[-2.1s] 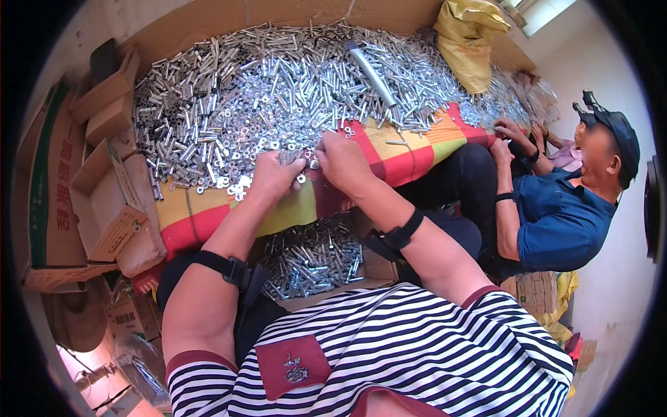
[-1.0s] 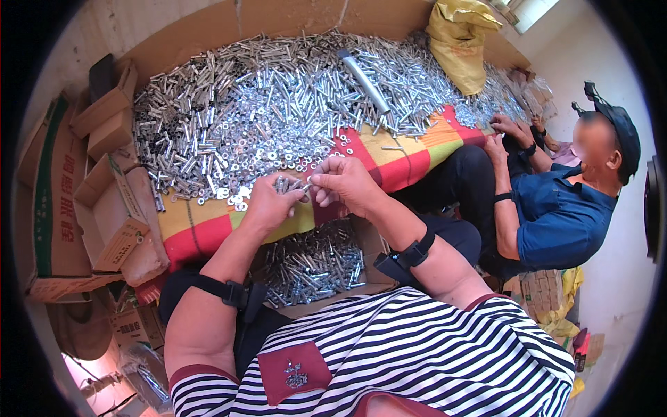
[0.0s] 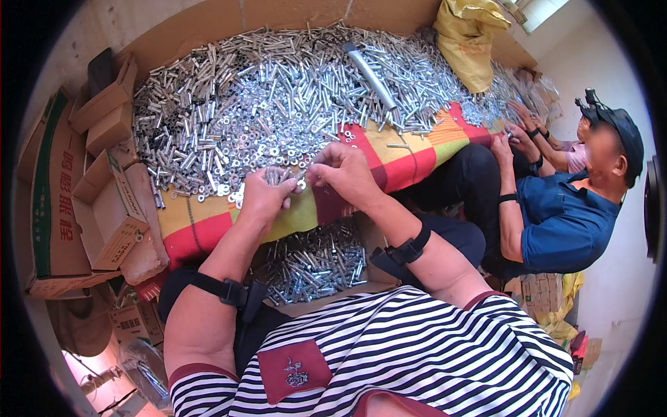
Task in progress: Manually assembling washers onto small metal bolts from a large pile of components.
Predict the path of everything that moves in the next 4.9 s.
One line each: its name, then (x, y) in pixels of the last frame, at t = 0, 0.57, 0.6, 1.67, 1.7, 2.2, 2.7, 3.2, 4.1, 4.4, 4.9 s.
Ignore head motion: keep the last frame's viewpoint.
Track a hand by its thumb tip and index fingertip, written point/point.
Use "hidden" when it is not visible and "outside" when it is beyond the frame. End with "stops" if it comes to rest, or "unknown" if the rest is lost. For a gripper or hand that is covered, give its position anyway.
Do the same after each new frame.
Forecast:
handful of metal bolts: (274, 176) (272, 180) (273, 179) (277, 205) (276, 205) (278, 180) (259, 182) (263, 180) (248, 185) (252, 174) (235, 172)
silver bolt: hidden hidden hidden hidden hidden (293, 182) (285, 183) (283, 182) (269, 185) (275, 176) (257, 163)
left hand: (296, 182)/(291, 179) (294, 184)/(294, 183) (293, 184)/(294, 183) (290, 188)/(293, 194) (287, 185)/(292, 193) (296, 188)/(294, 186) (282, 189)/(282, 185) (283, 184)/(279, 183) (264, 187)/(265, 192) (272, 180)/(270, 180) (257, 167)/(256, 167)
right hand: (312, 168)/(316, 168) (306, 180)/(306, 180) (304, 180)/(306, 182) (320, 175)/(329, 169) (320, 177)/(329, 171) (305, 174)/(307, 175) (293, 167)/(293, 171) (303, 170)/(313, 163) (280, 178)/(275, 173) (276, 166)/(291, 170) (311, 160)/(280, 147)

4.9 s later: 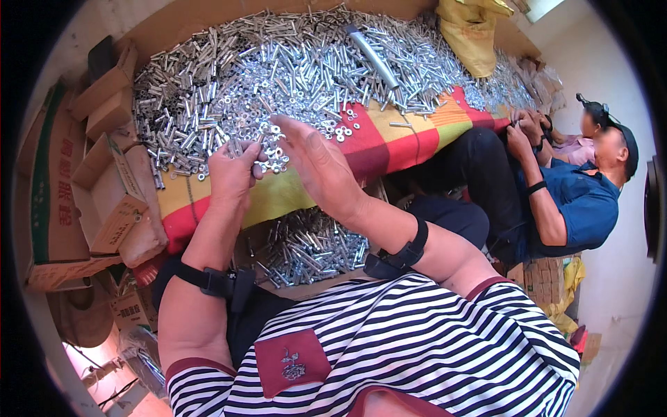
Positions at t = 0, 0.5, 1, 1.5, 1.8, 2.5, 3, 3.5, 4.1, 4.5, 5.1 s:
handful of metal bolts: (236, 149) (256, 159) (272, 159) (261, 174) (252, 185) (270, 169) (272, 166) (285, 142) (270, 150) (269, 150) (250, 146)
silver bolt: (258, 140) (283, 156) (300, 161) (290, 191) hidden hidden hidden hidden hidden hidden hidden
left hand: (258, 144)/(257, 145) (277, 159)/(274, 160) (293, 167)/(290, 166) (281, 183)/(281, 180) (262, 159)/(271, 163) (285, 175)/(283, 173) (292, 173)/(293, 170) (301, 143)/(298, 143) (291, 153)/(288, 152) (288, 153)/(286, 155) (274, 144)/(272, 145)
right hand: (312, 132)/(281, 121) (293, 152)/(286, 148) (299, 120)/(291, 138) (300, 148)/(299, 140) (305, 156)/(311, 150) (307, 162)/(311, 157) (309, 158)/(308, 161) (335, 143)/(345, 137) (309, 145)/(305, 142) (305, 145)/(300, 141) (317, 117)/(292, 118)

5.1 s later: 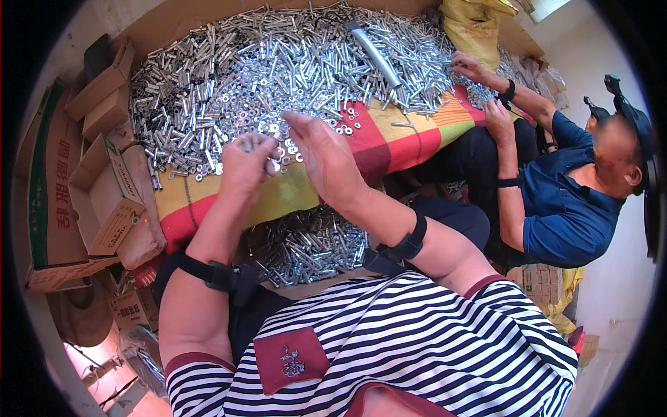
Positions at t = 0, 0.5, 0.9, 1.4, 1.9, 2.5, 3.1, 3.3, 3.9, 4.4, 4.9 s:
handful of metal bolts: (249, 145) (257, 164) (267, 161) (272, 165) (266, 162) (268, 166) (263, 157) (263, 159) (275, 162) stops
left hand: (274, 143)/(271, 144) (273, 165)/(281, 170) (285, 166)/(282, 168) (294, 171)/(295, 168) (288, 165)/(286, 164) (289, 172)/(289, 176) (285, 160)/(285, 167) (284, 165)/(285, 170) (301, 167)/(301, 170) (286, 167)/(292, 169) (288, 167)/(287, 168)
right hand: (317, 117)/(292, 117) (297, 145)/(301, 141) (309, 147)/(314, 147) (305, 153)/(305, 158) (311, 158)/(311, 151) (311, 163)/(307, 157) (303, 155)/(296, 147) (303, 157)/(299, 153) (330, 122)/(296, 126) (315, 152)/(316, 147) (321, 158)/(323, 156)

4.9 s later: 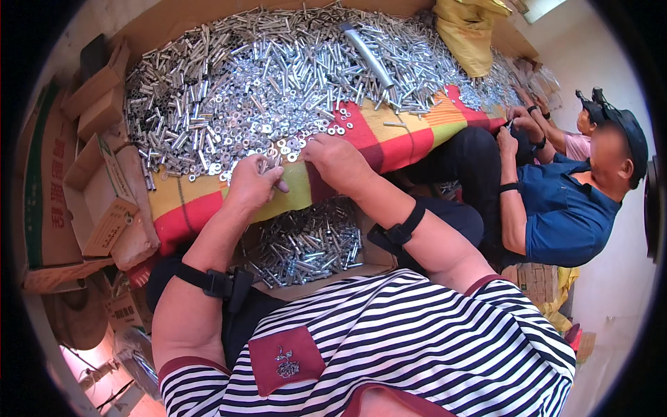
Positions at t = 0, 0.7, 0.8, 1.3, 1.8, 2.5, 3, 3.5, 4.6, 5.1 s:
handful of metal bolts: (265, 166) (261, 166) (256, 164) hidden hidden (246, 156) (249, 158) (265, 165) hidden (257, 154)
small metal washer: hidden (381, 155) (419, 161) (464, 206) hidden hidden hidden hidden hidden hidden
left hand: (281, 167)/(280, 168) (279, 167)/(278, 169) (273, 166)/(273, 169) (234, 159)/(236, 163) (250, 162)/(249, 159) (262, 154)/(263, 155) (268, 157)/(270, 158) (284, 168)/(287, 165) (282, 158)/(284, 162) (275, 157)/(276, 162)
right hand: (313, 159)/(315, 156) (385, 152)/(380, 155) (423, 158)/(419, 161) (468, 205)/(466, 206) (472, 195)/(468, 195) (308, 138)/(311, 135) (309, 145)/(313, 141) (298, 154)/(297, 159) (298, 150)/(292, 142) (277, 143)/(290, 149)

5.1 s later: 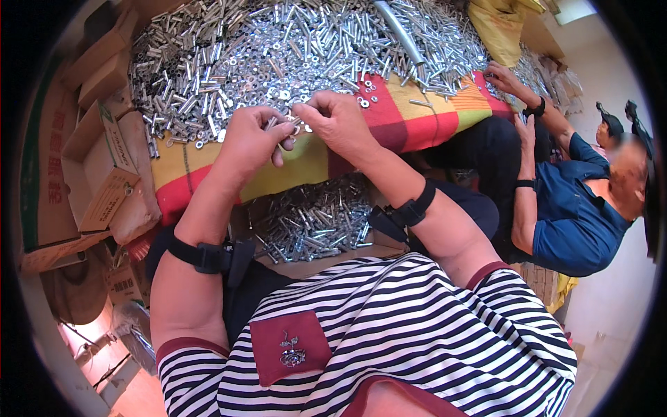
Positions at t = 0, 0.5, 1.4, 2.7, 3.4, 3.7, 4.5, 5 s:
handful of metal bolts: (271, 123) (254, 122) hidden hidden hidden hidden hidden hidden
silver bolt: hidden hidden (310, 135) (299, 125) (295, 124) (296, 124) (290, 120) (301, 122)
left hand: (291, 128)/(291, 133) (277, 121)/(279, 124) (304, 146)/(299, 155) (292, 132)/(294, 130) (290, 127)/(293, 129) (289, 128)/(291, 132) (281, 124)/(286, 131) (292, 124)/(294, 130)
right hand: (295, 113)/(308, 120) (325, 96)/(305, 90) (324, 124)/(325, 125) (310, 122)/(306, 116) (305, 113)/(304, 109) (307, 120)/(300, 117) (302, 117)/(297, 110) (292, 102)/(297, 110)

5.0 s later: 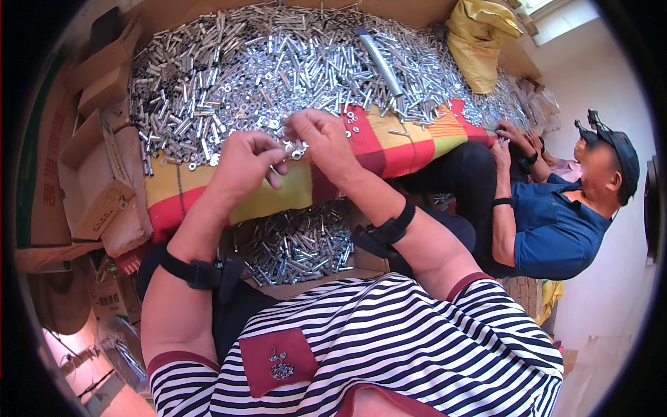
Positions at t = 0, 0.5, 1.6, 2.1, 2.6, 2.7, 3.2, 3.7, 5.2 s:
silver bolt: (291, 148) (277, 142) hidden hidden hidden hidden hidden hidden hidden
left hand: (283, 150)/(284, 156) (269, 142)/(274, 143) (260, 206)/(253, 192) (252, 208)/(245, 193) (240, 212)/(234, 197) (239, 216)/(233, 200) (239, 215)/(233, 199) (246, 219)/(239, 214) (321, 268)/(332, 254)
right hand: (283, 129)/(287, 137) (290, 141)/(287, 128) (352, 129)/(356, 135) (351, 131)/(354, 136) (362, 128)/(365, 131) (359, 128)/(361, 131) (351, 130)/(353, 133) stops

